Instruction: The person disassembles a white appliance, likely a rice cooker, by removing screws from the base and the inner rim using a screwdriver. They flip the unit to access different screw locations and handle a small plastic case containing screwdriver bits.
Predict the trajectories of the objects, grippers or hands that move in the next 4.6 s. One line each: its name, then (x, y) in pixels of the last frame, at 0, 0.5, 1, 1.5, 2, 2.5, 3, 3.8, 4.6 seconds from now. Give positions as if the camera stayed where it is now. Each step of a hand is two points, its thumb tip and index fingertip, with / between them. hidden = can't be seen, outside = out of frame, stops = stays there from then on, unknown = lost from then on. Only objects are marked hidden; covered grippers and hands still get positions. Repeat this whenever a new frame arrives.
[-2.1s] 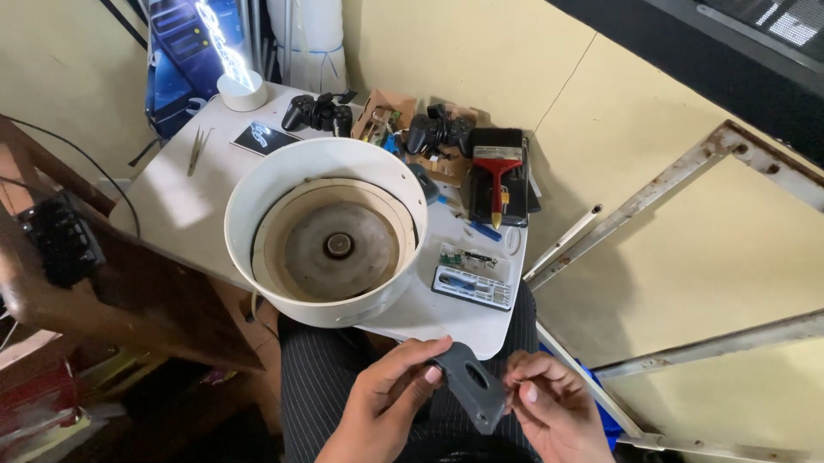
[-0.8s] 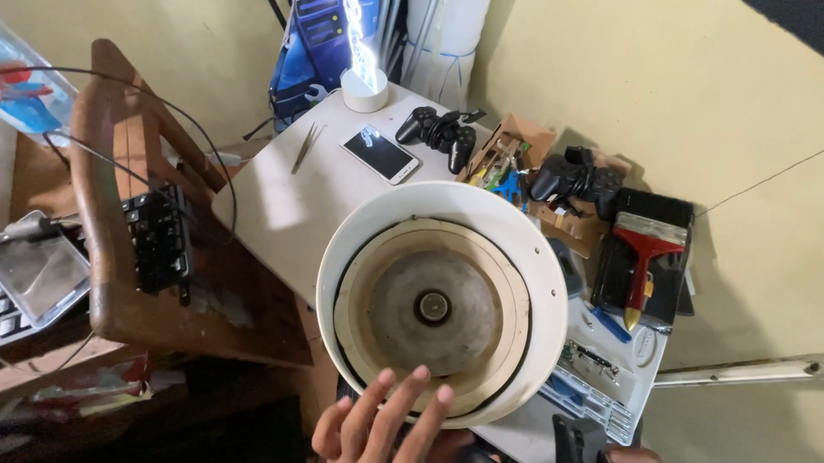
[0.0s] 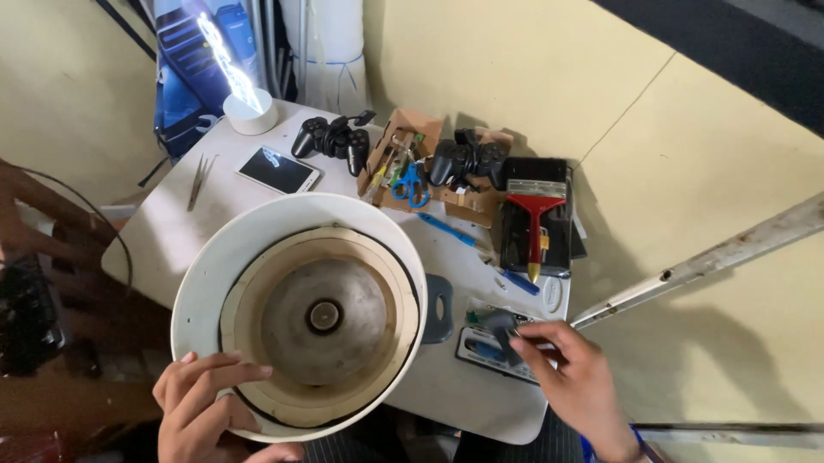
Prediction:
white rice cooker body: (299, 316) (302, 299) (298, 274) (293, 267) stops
detached gray plastic handle: (503, 334) (435, 246) (450, 251) stops
left hand: (295, 449)/(242, 441) (304, 420)/(242, 405) (301, 382)/(251, 359) (442, 451)/(419, 433) (453, 348)/(441, 341) (450, 341)/(444, 336) (441, 347)/(442, 341) (434, 335)/(434, 333) (437, 334)/(436, 318)
right hand: (515, 345)/(515, 334) (443, 253)/(445, 254) (520, 302)/(517, 286) (497, 328)/(492, 319) (505, 283)/(500, 277) (482, 288)/(475, 281) (451, 301)/(446, 306) (468, 269)/(463, 266) (461, 290)/(456, 289)

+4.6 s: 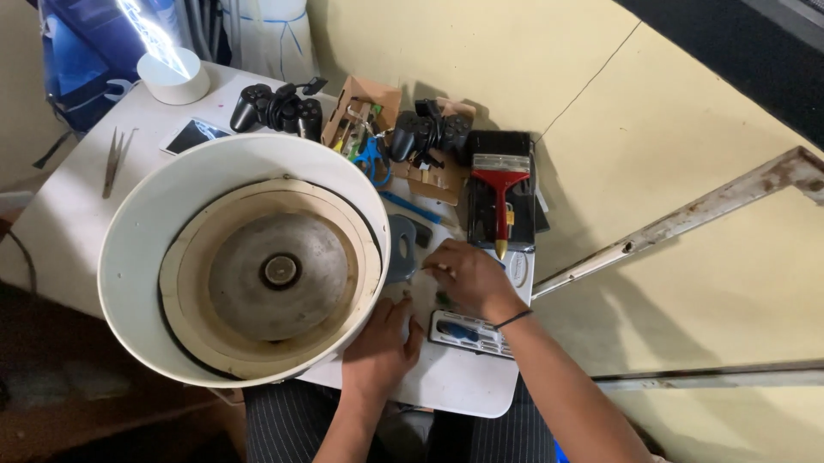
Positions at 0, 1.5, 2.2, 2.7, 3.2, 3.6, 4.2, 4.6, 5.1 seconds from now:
screwdriver bit case with clear lid: (470, 329) (485, 333) (494, 274) (438, 182) (427, 193) stops
left hand: (411, 319)/(408, 302) (458, 347)/(445, 320) (448, 291)/(444, 266) (392, 194)/(380, 180) (389, 200)/(378, 203) (397, 188)/(364, 181) (478, 265)/(464, 218) (441, 391)/(457, 389) (482, 272)/(491, 264)
right hand: (432, 271)/(425, 270) (526, 333)/(523, 321) (539, 274)/(537, 267) (482, 176)/(485, 175) (470, 186)/(476, 184) (469, 185)/(467, 185) (465, 204)/(461, 202) (505, 315)/(505, 304) (519, 333)/(510, 315)

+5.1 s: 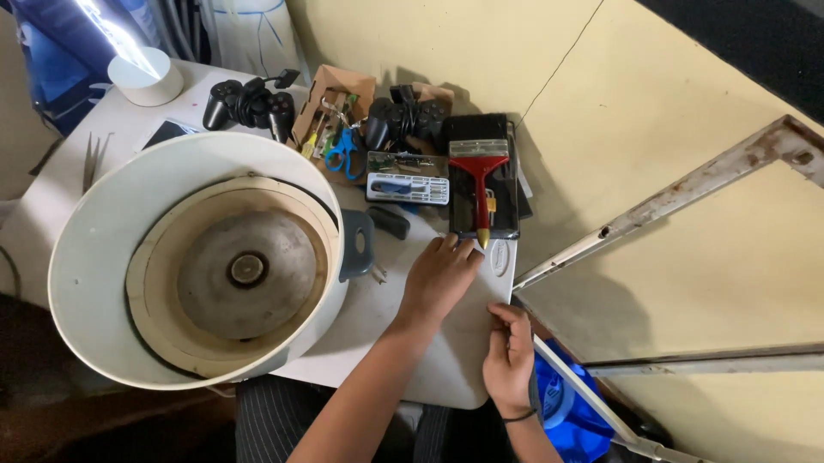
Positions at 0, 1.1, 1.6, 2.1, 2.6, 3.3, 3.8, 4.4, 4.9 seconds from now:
white rice cooker body: (198, 260) (198, 260) (198, 260) (198, 260) (214, 268) (200, 307) (180, 334) (170, 305) (125, 316)
blue-handled screwdriver: (471, 247) (266, 444) (287, 421) (285, 361) (284, 293) (194, 394) outside (4, 390) outside
thin metal screwdriver bit: hidden (477, 334) (491, 247) hidden hidden hidden hidden (335, 369) hidden
left hand: (465, 264)/(474, 256) outside/(250, 435) (276, 438)/(257, 394) unknown
right hand: (502, 325)/(492, 307) (485, 348)/(484, 343) (486, 245)/(482, 238) (420, 188)/(411, 189) (356, 232)/(342, 209) (364, 248)/(352, 235) (356, 315)/(350, 302) (283, 402)/(305, 381) (360, 321)/(355, 298)

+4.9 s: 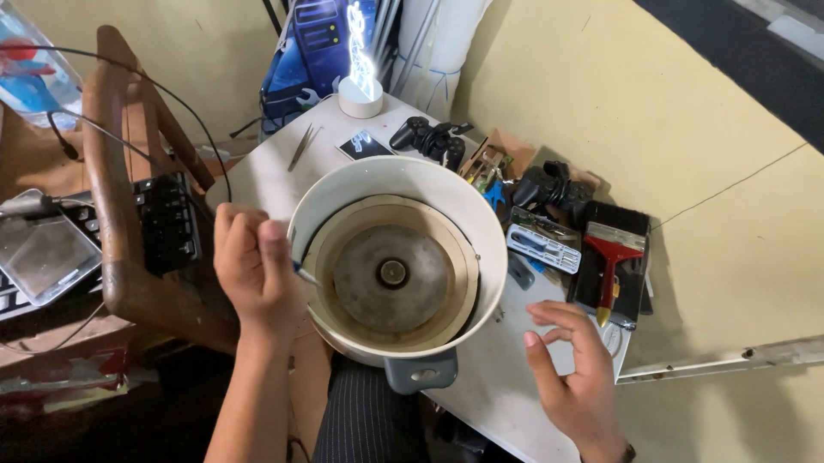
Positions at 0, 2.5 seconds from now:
blue-handled screwdriver: (297, 269) (478, 276)
left hand: (272, 229)/(286, 245) (454, 274)/(463, 274)

